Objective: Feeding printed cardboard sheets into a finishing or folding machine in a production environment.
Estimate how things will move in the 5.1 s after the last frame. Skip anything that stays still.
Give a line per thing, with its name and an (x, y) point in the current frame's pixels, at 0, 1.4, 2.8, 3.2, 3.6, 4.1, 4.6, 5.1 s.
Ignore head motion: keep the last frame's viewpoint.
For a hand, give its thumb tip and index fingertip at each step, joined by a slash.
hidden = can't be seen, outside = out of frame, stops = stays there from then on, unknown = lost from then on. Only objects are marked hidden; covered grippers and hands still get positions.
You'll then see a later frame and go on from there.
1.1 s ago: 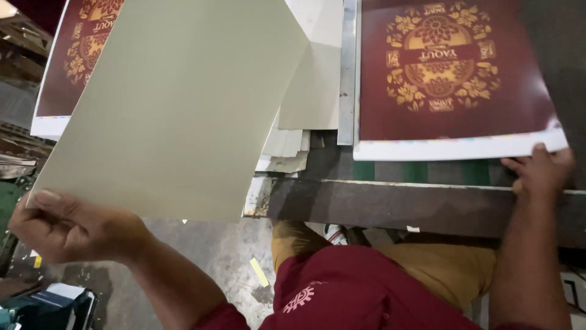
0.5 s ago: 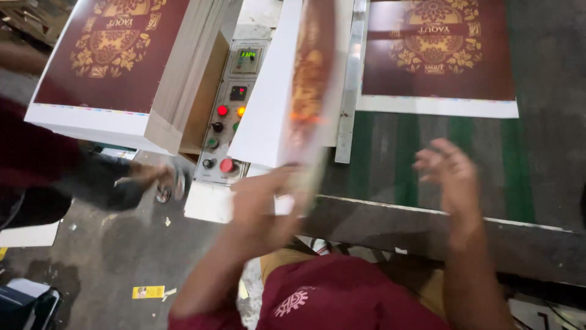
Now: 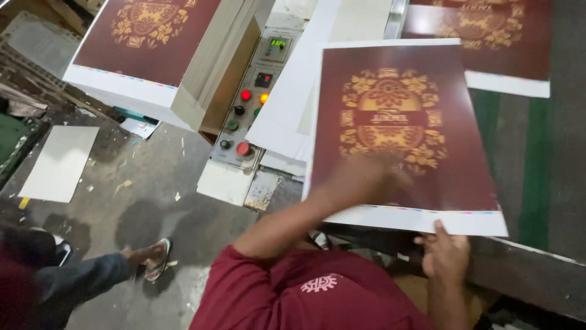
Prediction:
maroon sheet with gold floral print: (396, 126) (494, 78) hidden hidden hidden hidden hidden hidden
maroon sheet with gold floral print: (151, 11) outside (495, 132) (501, 113) (504, 72) (532, 7) (532, 7) hidden
maroon sheet with gold floral print: hidden hidden outside outside (199, 17) (329, 84) (432, 120) (496, 150)
left hand: (403, 185)/(401, 167) (151, 86)/(151, 100) (186, 82)/(159, 85) (147, 58)/(143, 74) (214, 79)/(210, 94) (420, 169)/(417, 160) (207, 72)/(201, 63) (168, 67)/(158, 75)
right hand: (438, 220)/(443, 215) (521, 162)/(528, 157) (532, 255)/(545, 249) (525, 215)/(538, 209) (519, 168)/(517, 163) (375, 204)/(381, 181) (482, 222)/(493, 213) (523, 266)/(538, 258)

